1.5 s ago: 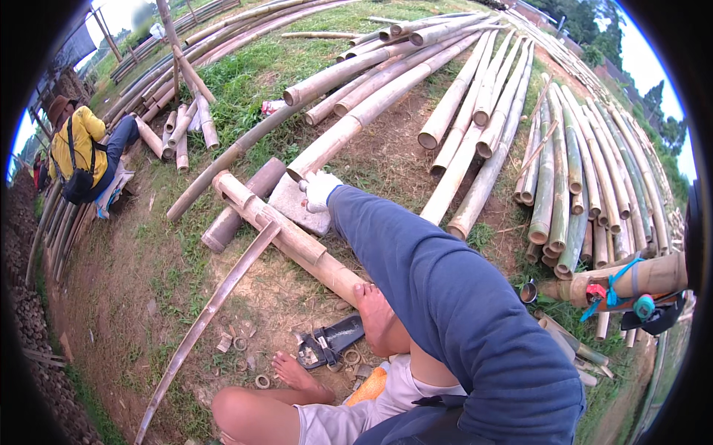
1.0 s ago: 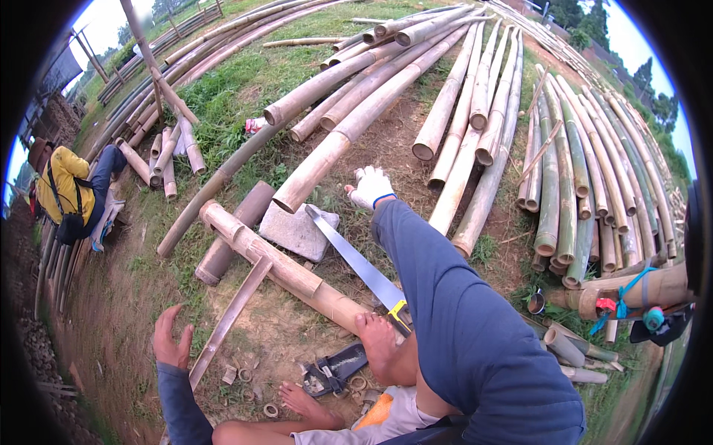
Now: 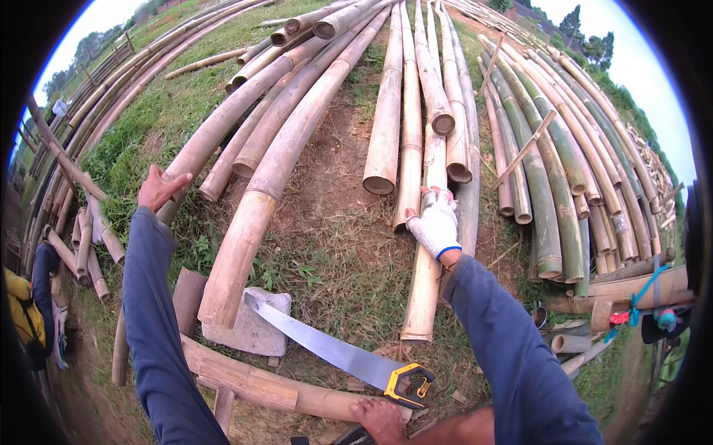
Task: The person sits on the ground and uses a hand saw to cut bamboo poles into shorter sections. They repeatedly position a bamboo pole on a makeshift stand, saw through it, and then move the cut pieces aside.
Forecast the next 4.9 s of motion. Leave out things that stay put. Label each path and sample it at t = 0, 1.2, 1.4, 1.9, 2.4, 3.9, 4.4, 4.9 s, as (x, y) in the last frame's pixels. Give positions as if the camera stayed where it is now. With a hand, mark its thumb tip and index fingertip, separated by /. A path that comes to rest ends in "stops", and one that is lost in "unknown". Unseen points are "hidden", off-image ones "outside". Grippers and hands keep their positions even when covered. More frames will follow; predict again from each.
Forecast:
long pale bamboo pole: (228, 113) (285, 111) (287, 112) (292, 105) (319, 121) (276, 333) outside (264, 401)
left hand: (190, 176)/(163, 178) (237, 202)/(207, 205) (242, 209)/(204, 188) (249, 202)/(215, 182) (298, 217)/(267, 188) outside outside outside
right hand: (411, 212)/(426, 188) (407, 209)/(420, 195) (409, 209)/(421, 195) (408, 209)/(420, 195) (409, 207)/(422, 192) (418, 193)/(431, 183) (366, 192)/(356, 205) (307, 221)/(307, 230)

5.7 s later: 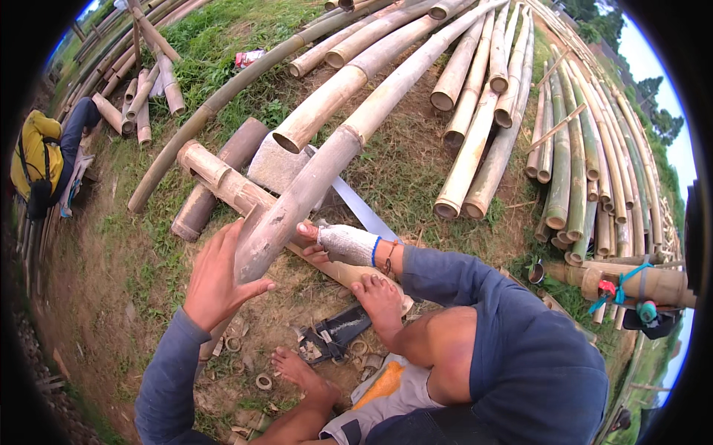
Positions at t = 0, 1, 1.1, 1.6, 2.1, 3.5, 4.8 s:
long pale bamboo pole: (340, 150) (302, 230) (271, 280) (236, 308) (231, 317) (297, 262) (319, 219)
split bamboo strip: (212, 343) (212, 343) (212, 343) (212, 343) (182, 348) (218, 380) (233, 370)
left hand: (268, 289)/(236, 222) (208, 396)/(187, 369) (202, 404)/(183, 382) (218, 386)/(185, 367) (212, 372)/(172, 367) (229, 391)/(205, 391) (296, 292)/(268, 266)
right hand: (303, 221)/(301, 229) (376, 144)/(392, 115) (344, 180)/(344, 140) (239, 252)/(223, 246) (241, 253)/(215, 251) (272, 311)/(241, 319) (415, 294)/(415, 265)

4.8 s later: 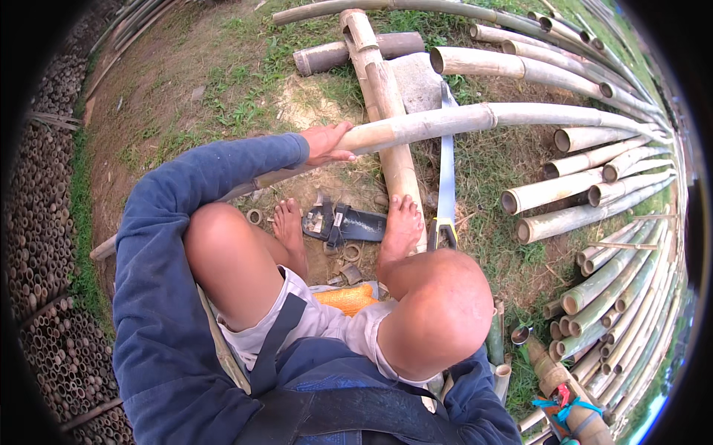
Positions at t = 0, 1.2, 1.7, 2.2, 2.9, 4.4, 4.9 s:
hand saw with yellow and black handle: (447, 184) (467, 228) (406, 156) (416, 202) (403, 167) (411, 194) (407, 191)
long pale bamboo pole: (418, 126) (425, 123) (422, 123) (418, 124) (428, 122) (402, 99) (406, 95)
split bamboo strip: (239, 189) (220, 175) (223, 176) (226, 177) (221, 178) (216, 169) (216, 169)
left hand: (355, 159)/(350, 127) (373, 156)/(361, 119) (372, 156)/(353, 122) (371, 156)/(351, 122) (370, 156)/(350, 122) (355, 126)/(342, 98) (355, 123)/(343, 94)
right hand: (429, 255)/(448, 234) (450, 328)/(460, 319) (408, 222)/(427, 198) (421, 278)/(438, 252) (406, 235)/(419, 210) (412, 281)/(432, 255) (411, 276)/(430, 251)

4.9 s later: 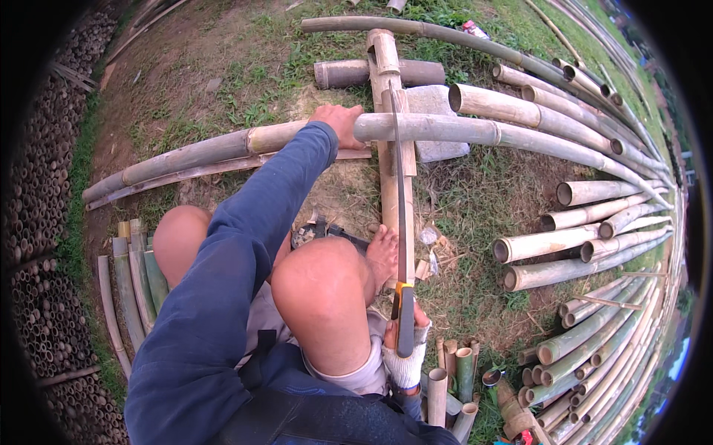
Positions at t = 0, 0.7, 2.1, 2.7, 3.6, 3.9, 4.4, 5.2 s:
hand saw with yellow and black handle: (402, 228) (409, 233) (399, 131) (398, 122) (404, 240) (397, 127) (397, 143) (398, 193)
right hand: (392, 311)/(415, 289) (399, 321)/(419, 300) (390, 197)/(405, 174) (391, 194)/(405, 179) (400, 324)/(416, 305) (392, 183)/(405, 164) (392, 202)/(406, 182) (392, 253)/(406, 235)

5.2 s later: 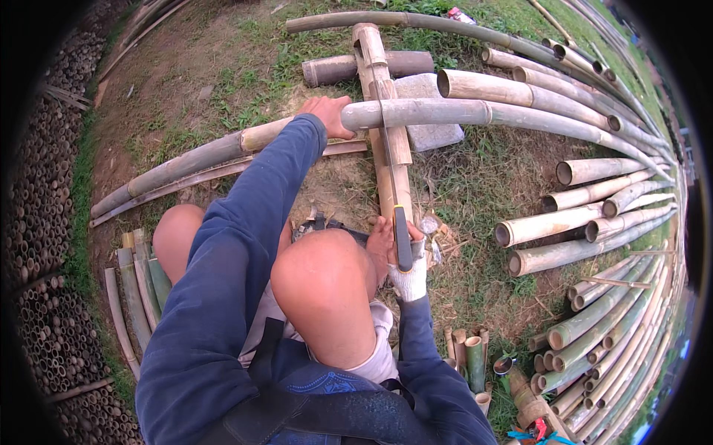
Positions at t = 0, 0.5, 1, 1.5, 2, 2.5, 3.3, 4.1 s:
hand saw with yellow and black handle: (393, 184) (388, 156) (386, 175) (387, 182) (388, 174) (389, 181) (385, 155) (398, 224)
long pale bamboo pole: (407, 112) (417, 113) (424, 104) (431, 109) (427, 95) (408, 114) (385, 111) (438, 109)
left hand: (350, 134)/(347, 105) (351, 137)/(347, 107) (348, 130)/(343, 104) (370, 136)/(365, 108) (368, 123)/(365, 96) (370, 135)/(368, 110) (373, 135)/(371, 113) (365, 138)/(367, 108)
right hand: (391, 244)/(405, 224) (385, 209)/(397, 184) (383, 228)/(399, 203) (380, 244)/(394, 219) (378, 227)/(396, 206) (377, 245)/(397, 209) (387, 236)/(403, 227) (411, 275)/(405, 270)

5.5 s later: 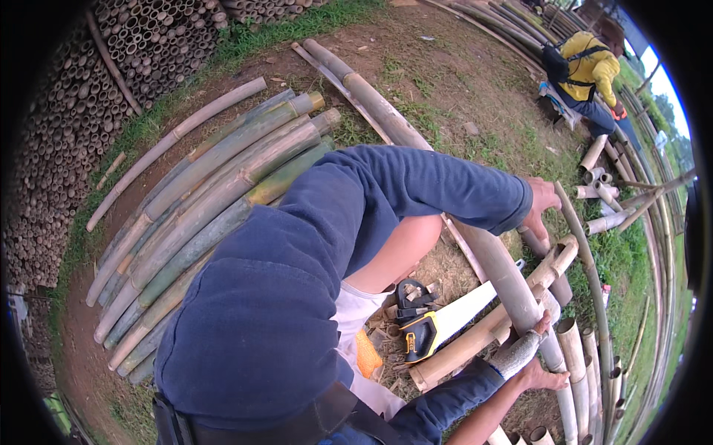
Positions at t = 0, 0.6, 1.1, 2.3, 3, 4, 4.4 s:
long pale bamboo pole: (560, 384) (560, 384) (560, 384) (560, 384) (560, 384) (574, 398) (555, 360)
grey-tan bamboo section: (418, 145) (433, 168) (318, 165) (209, 171) (291, 156) hidden hidden
left hand: (540, 244)/(555, 206) (407, 108)/(413, 121) (276, 123)/(295, 132) (222, 168)/(209, 156) (487, 241)/(501, 228) (517, 329)/(525, 319) (441, 193)/(470, 183)
right hand: (565, 348)/(567, 340) (574, 339)/(567, 326) (595, 234)/(588, 235) (499, 270)/(506, 241) (445, 386)/(450, 377) (433, 334)/(438, 348) (434, 328)/(435, 351)

